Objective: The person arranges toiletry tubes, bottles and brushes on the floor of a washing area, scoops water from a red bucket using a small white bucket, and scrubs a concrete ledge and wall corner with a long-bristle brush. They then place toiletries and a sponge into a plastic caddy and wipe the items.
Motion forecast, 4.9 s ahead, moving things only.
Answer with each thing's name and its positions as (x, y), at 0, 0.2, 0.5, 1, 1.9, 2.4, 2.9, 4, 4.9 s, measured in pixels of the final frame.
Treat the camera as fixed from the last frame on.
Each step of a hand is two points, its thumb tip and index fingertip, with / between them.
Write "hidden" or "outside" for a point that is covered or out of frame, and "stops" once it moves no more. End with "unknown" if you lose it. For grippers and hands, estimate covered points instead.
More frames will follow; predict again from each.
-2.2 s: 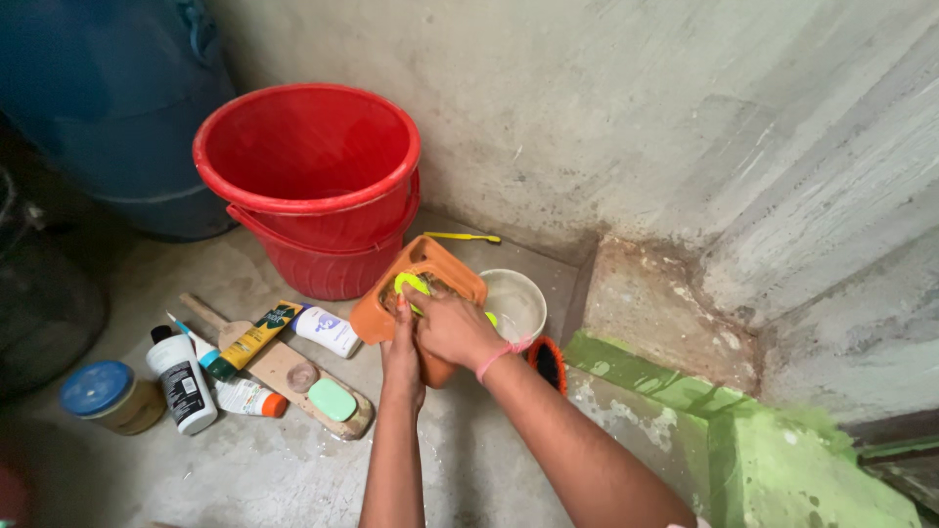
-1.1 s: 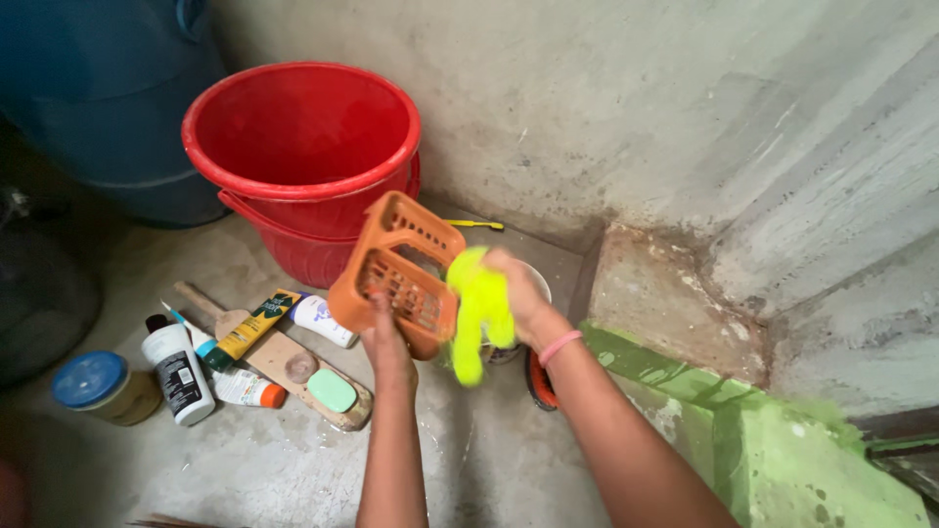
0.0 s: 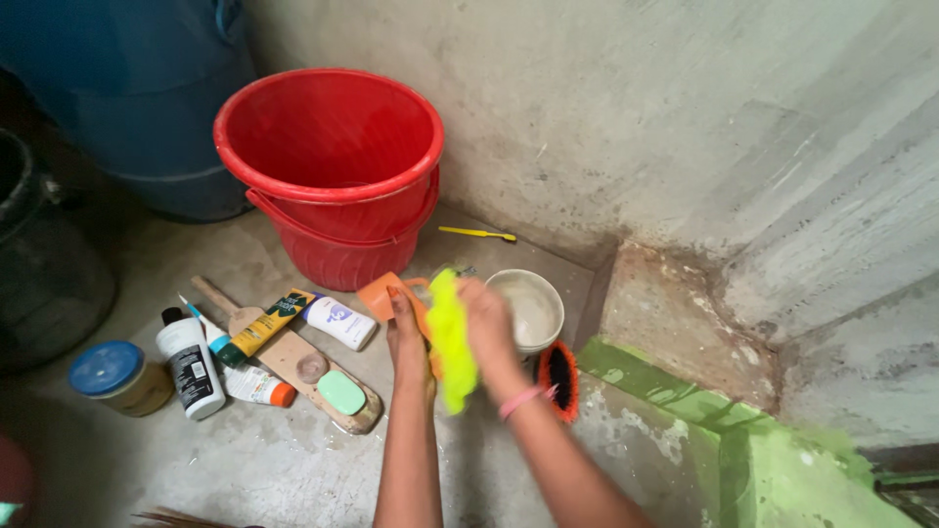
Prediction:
orange plastic soap caddy: (408, 315) (403, 304) (414, 302) (427, 332) (399, 331) (402, 329) (345, 343) (412, 316) (370, 337)
neon yellow scrubbing cloth: (449, 337) (442, 355) (445, 339) (447, 370) (443, 349) (443, 357) (460, 433) (459, 348) (446, 401)
left hand: (390, 298)/(410, 289) (387, 286)/(409, 284) (397, 294)/(424, 284) (380, 324)/(433, 307) (335, 344)/(380, 309) (384, 343)/(387, 328) (348, 370)/(349, 359) (419, 363)/(410, 350) (370, 368)/(366, 355)
right hand: (458, 292)/(447, 294) (443, 341)/(436, 323) (433, 310)/(419, 291) (473, 388)/(436, 362) (440, 331)/(454, 315) (442, 354)/(449, 331) (450, 437)/(451, 417) (473, 352)/(463, 344) (530, 420)/(575, 372)

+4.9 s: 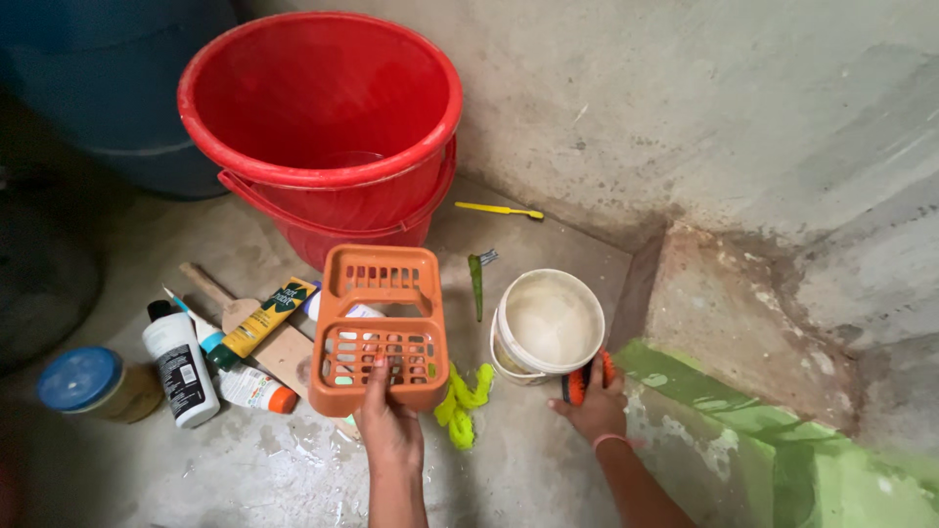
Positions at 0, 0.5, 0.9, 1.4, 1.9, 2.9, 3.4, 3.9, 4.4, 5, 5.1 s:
orange plastic soap caddy: (380, 329) (405, 315) (392, 334) (414, 338) (444, 296) (422, 303) (404, 290) (405, 310) (395, 321) (426, 315) (398, 318)
black scrub brush with orange bristles: (584, 377) (653, 344) (541, 346) (537, 342) (445, 349) (472, 362) (466, 304) (453, 307) (449, 343) (489, 327) (467, 386)
left hand: (380, 364)/(376, 347) (408, 356)/(402, 341) (394, 376)/(388, 351) (378, 372)/(400, 349) (382, 349)/(406, 317) (407, 305)/(436, 295) (428, 315)/(437, 299) (415, 327)/(426, 307) (386, 342)/(401, 319) (417, 334)/(429, 317) (401, 337)/(418, 320)
right hand: (553, 409)/(603, 359) (664, 370)/(658, 332) (516, 330)/(535, 338) (536, 370)/(528, 339) (434, 375)/(441, 320) (465, 367)/(485, 320) (453, 293)/(473, 259) (445, 325)/(459, 284) (474, 390)/(449, 331) (475, 358)/(475, 305) (465, 398)/(458, 343)

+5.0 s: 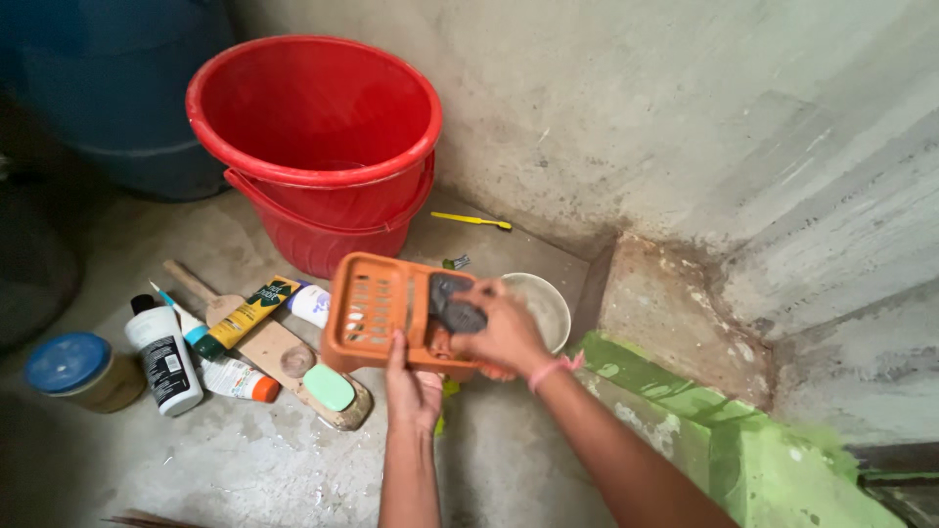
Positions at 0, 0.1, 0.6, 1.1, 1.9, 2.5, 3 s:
orange plastic soap caddy: (402, 315) (375, 318) (389, 327) (403, 286) (454, 307) (440, 297) (386, 278)
black scrub brush with orange bristles: (464, 315) (445, 366) (454, 372) (469, 315) (495, 262) (456, 317) (448, 321)
left hand: (394, 333)/(405, 318) (378, 336)/(394, 321) (390, 342)/(399, 328) (435, 323)/(436, 315) (445, 313)/(453, 292) (363, 308)/(436, 285) (292, 300)/(364, 243)
right hand: (449, 352)/(449, 304) (440, 388)/(434, 338) (449, 394)/(443, 343) (471, 341)/(472, 291) (487, 281)/(502, 228) (478, 371)/(433, 316) (467, 380)/(427, 318)

